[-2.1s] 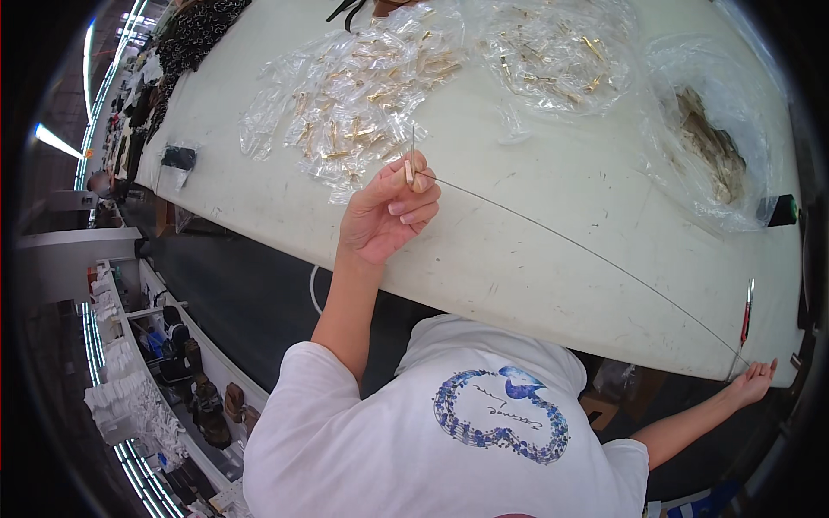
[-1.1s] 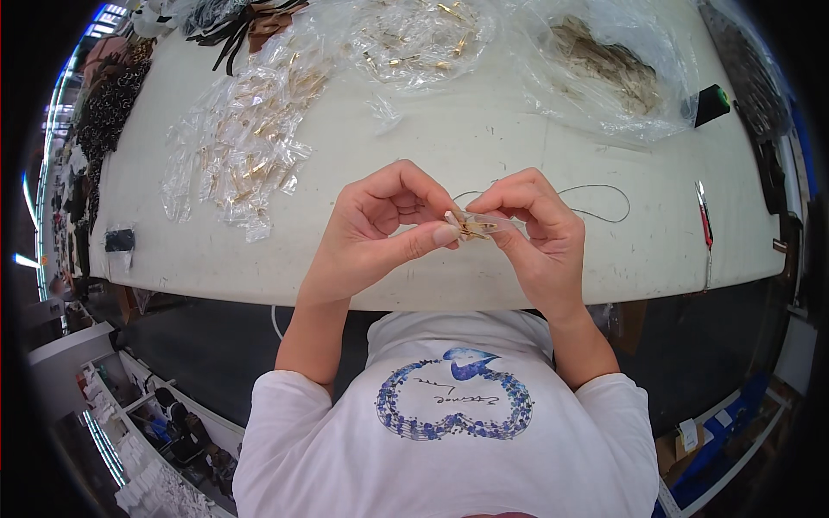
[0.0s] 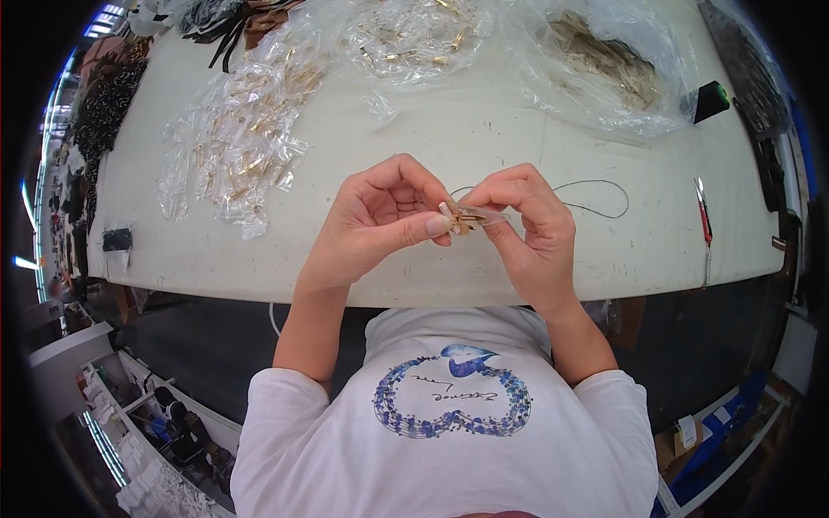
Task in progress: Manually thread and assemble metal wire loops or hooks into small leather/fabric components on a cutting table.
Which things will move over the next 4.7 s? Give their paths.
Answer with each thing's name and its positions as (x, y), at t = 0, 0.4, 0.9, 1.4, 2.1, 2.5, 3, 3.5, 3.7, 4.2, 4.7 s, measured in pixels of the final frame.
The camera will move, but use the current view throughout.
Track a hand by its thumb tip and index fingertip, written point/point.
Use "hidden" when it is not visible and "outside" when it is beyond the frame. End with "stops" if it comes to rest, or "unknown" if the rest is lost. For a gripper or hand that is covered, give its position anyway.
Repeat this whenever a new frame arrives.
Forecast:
gold ornament with sheer wing: (466, 220) (472, 220) (447, 215) (353, 212) (362, 220) stops
needle with dark thread: (574, 183) (578, 182) (571, 183) (562, 196) stops
left hand: (445, 224)/(435, 204) (448, 226)/(443, 207) (427, 219)/(420, 199) (356, 230)/(368, 203) (368, 229)/(371, 204) (369, 230)/(371, 205) (366, 225)/(370, 203) (365, 226)/(369, 205) (366, 228)/(369, 204) (368, 226)/(368, 205) (367, 235)/(368, 204)
right hand: (479, 213)/(468, 204) (484, 210)/(473, 201) (472, 212)/(461, 204) (440, 222)/(430, 212) (433, 221)/(429, 214) (431, 224)/(429, 218) (431, 224)/(431, 216) (429, 226)/(428, 217) (423, 228)/(432, 220) (429, 226)/(425, 216) (426, 228)/(422, 219)

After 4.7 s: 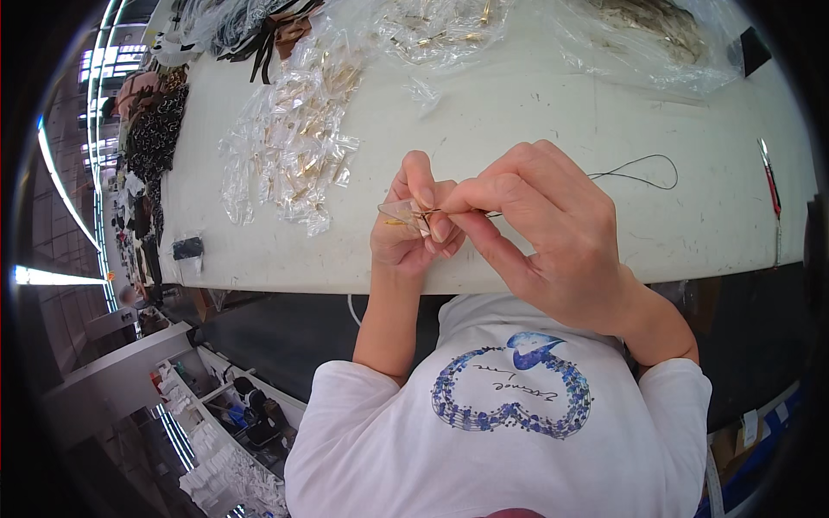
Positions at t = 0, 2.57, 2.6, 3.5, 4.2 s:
left hand: (413, 227)/(413, 195) (394, 220)/(407, 206) stops

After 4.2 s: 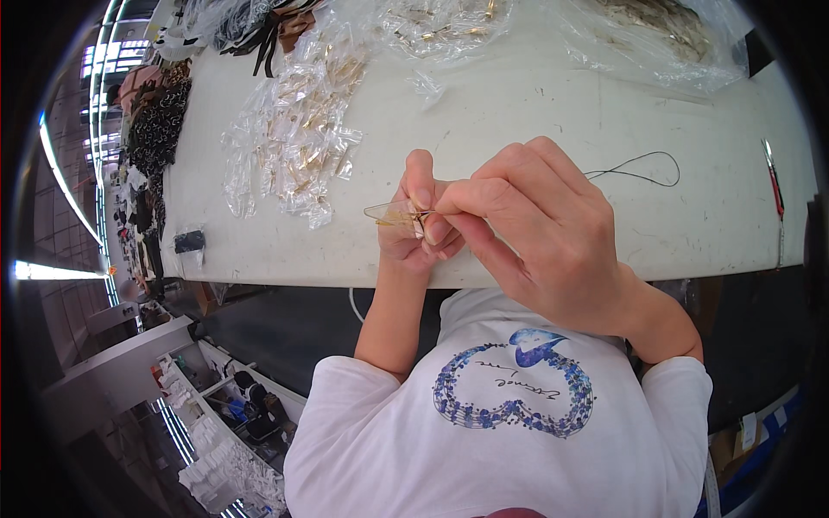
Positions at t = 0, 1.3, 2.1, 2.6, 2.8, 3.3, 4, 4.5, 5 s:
gold ornament with sheer wing: (400, 216) (501, 161) (493, 110) (401, 90) (355, 97) (437, 102) (497, 116) (464, 108) (479, 124)
needle with dark thread: (611, 171) (633, 161) (552, 146) (622, 111) (593, 118) (564, 145) (542, 159) (522, 151) (626, 138)
left hand: (401, 217)/(410, 196) (482, 171)/(475, 155) (476, 118)/(477, 110) (391, 107)/(387, 97) (349, 115)/(343, 106) (419, 123)/(406, 104) (476, 136)/(464, 114) (445, 128)/(445, 112) (455, 150)/(439, 131)
right hand: (468, 213)/(457, 203) (508, 167)/(494, 135) unknown

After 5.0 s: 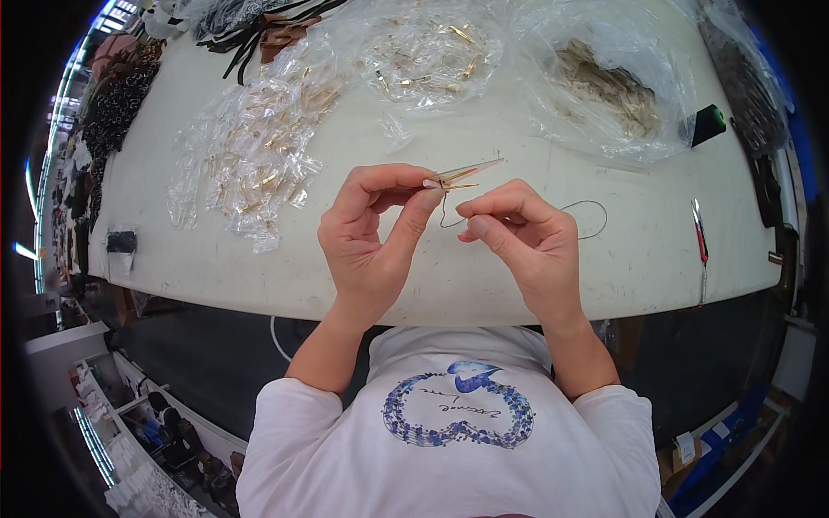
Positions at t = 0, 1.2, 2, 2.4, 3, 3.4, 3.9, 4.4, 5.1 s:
gold ornament with sheer wing: (455, 177) (470, 189) (467, 184) (463, 190) (389, 210) (475, 223) (336, 199) (299, 170) (420, 173)
needle with dark thread: (576, 203) (571, 205) (574, 203) (502, 212) (492, 219) (468, 245) (458, 169) (532, 177) (514, 206)
left hand: (428, 197)/(418, 177) (443, 207)/(440, 186) (438, 201)/(436, 183) (443, 200)/(441, 190) (385, 206)/(398, 195) (450, 226)/(450, 212) (318, 211)/(324, 190) (281, 186)/(283, 175) (393, 183)/(409, 173)
right hand: (482, 215)/(473, 199) (472, 219)/(484, 184) (472, 214)/(498, 195) (512, 191)/(521, 165) (543, 194)/(547, 182) (494, 228)/(487, 218) (670, 178)/(666, 170) (774, 264)/(777, 240) (612, 180)/(603, 167)

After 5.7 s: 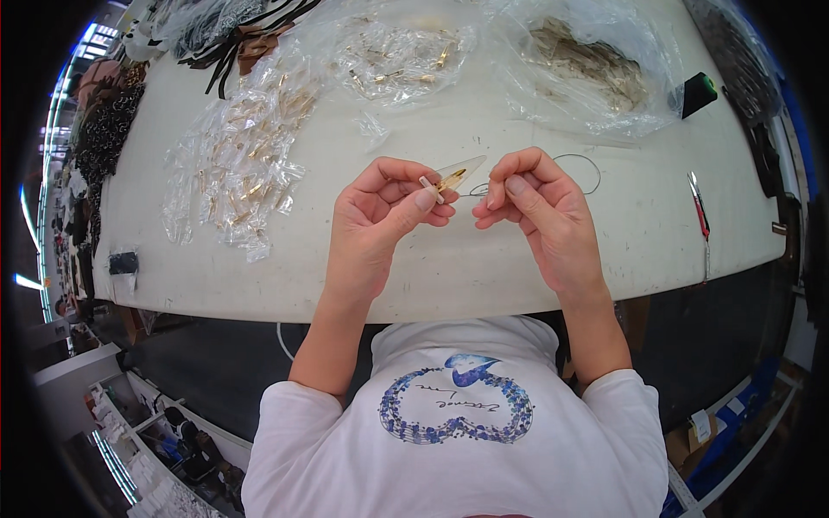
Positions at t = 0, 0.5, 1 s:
right hand: (516, 172)/(493, 167) (496, 182)/(481, 178) (483, 187)/(473, 182)

